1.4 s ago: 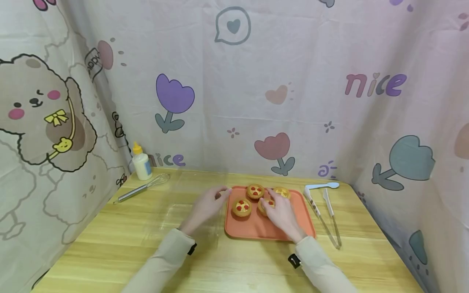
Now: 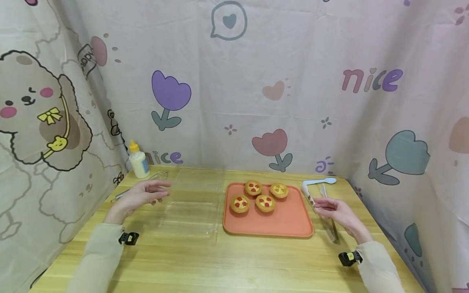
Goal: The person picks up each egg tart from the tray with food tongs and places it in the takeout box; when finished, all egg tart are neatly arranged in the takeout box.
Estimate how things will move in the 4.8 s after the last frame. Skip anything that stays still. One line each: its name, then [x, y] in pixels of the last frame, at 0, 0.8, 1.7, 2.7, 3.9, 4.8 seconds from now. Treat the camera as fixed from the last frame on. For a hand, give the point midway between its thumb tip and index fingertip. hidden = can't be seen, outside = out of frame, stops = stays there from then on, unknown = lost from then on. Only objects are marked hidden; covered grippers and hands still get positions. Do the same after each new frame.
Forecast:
white-tipped food tongs: [321, 207] [321, 207] [322, 210] [315, 196] [304, 198] [300, 199]
left hand: [161, 190] [153, 198] [154, 199] [155, 200] [155, 198] [154, 197]
right hand: [314, 206] [325, 220] [322, 218] [317, 207] [312, 206] [308, 206]

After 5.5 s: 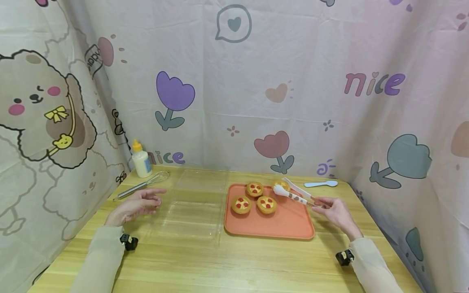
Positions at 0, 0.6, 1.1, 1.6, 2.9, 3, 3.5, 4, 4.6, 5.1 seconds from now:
white-tipped food tongs: [303, 196] [287, 193] [270, 194] [249, 195] [213, 201] [210, 201] [205, 202] stops
egg tart with yellow topping: [281, 187] [268, 185] [249, 186] [225, 188] [191, 199] [188, 199] [183, 200] [180, 202] stops
right hand: [310, 204] [297, 202] [278, 203] [256, 204] [221, 207] [218, 206] [210, 205] stops

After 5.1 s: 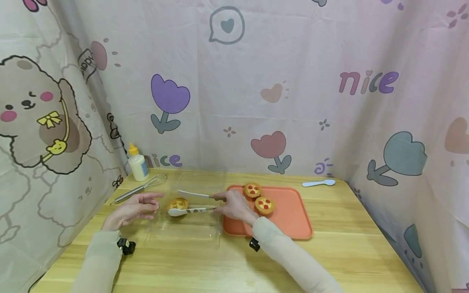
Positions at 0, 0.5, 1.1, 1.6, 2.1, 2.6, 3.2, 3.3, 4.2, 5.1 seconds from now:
white-tipped food tongs: [201, 203] [206, 199] [221, 201] [239, 198] [254, 195] [269, 195] [283, 201] [284, 201] [288, 207] [287, 205]
right hand: [205, 206] [212, 203] [228, 204] [248, 203] [262, 200] [277, 201] [291, 205] [293, 206] [298, 211] [297, 209]

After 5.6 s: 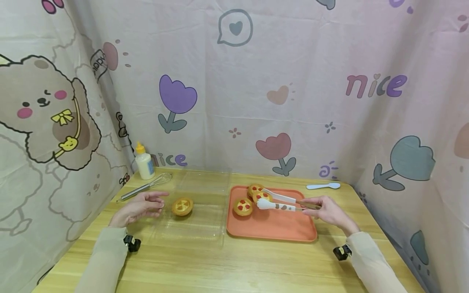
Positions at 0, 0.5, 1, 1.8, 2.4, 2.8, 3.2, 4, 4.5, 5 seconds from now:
white-tipped food tongs: [287, 203] [279, 201] [268, 200] [244, 205] [228, 213] [220, 216] [216, 217] [215, 215] [219, 215] [213, 216]
egg tart with red topping: [262, 199] [254, 196] [243, 195] [219, 202] [203, 213] [196, 217] [192, 221] [190, 221] [188, 222] [181, 223]
right hand: [298, 209] [288, 207] [277, 206] [253, 211] [236, 216] [228, 220] [223, 219] [222, 216] [226, 217] [221, 217]

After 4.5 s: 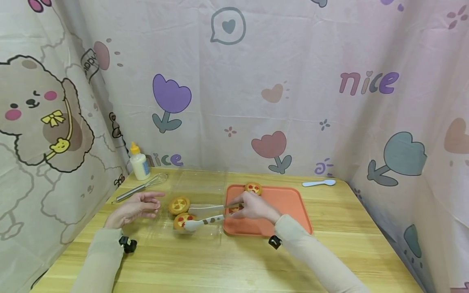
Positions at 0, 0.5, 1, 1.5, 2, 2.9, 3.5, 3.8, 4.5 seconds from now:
white-tipped food tongs: [215, 214] [209, 216] [212, 215] [219, 210] [233, 201] [258, 196] [271, 192] stops
right hand: [223, 216] [217, 216] [219, 215] [226, 213] [242, 206] [265, 200] [277, 197] stops

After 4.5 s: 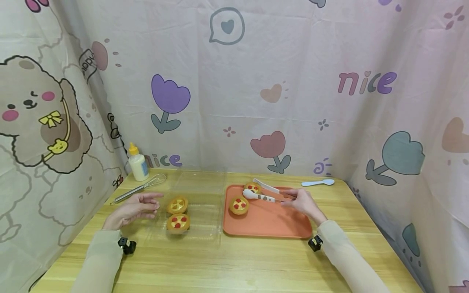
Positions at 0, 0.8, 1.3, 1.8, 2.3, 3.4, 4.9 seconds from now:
white-tipped food tongs: [270, 194] [271, 194] [268, 190] [264, 189] [257, 189] [233, 196] [217, 203]
egg tart with red topping: [252, 190] [252, 190] [250, 186] [244, 184] [235, 183] [211, 194] [198, 205]
right hand: [277, 199] [278, 199] [276, 197] [271, 196] [264, 196] [241, 202] [224, 205]

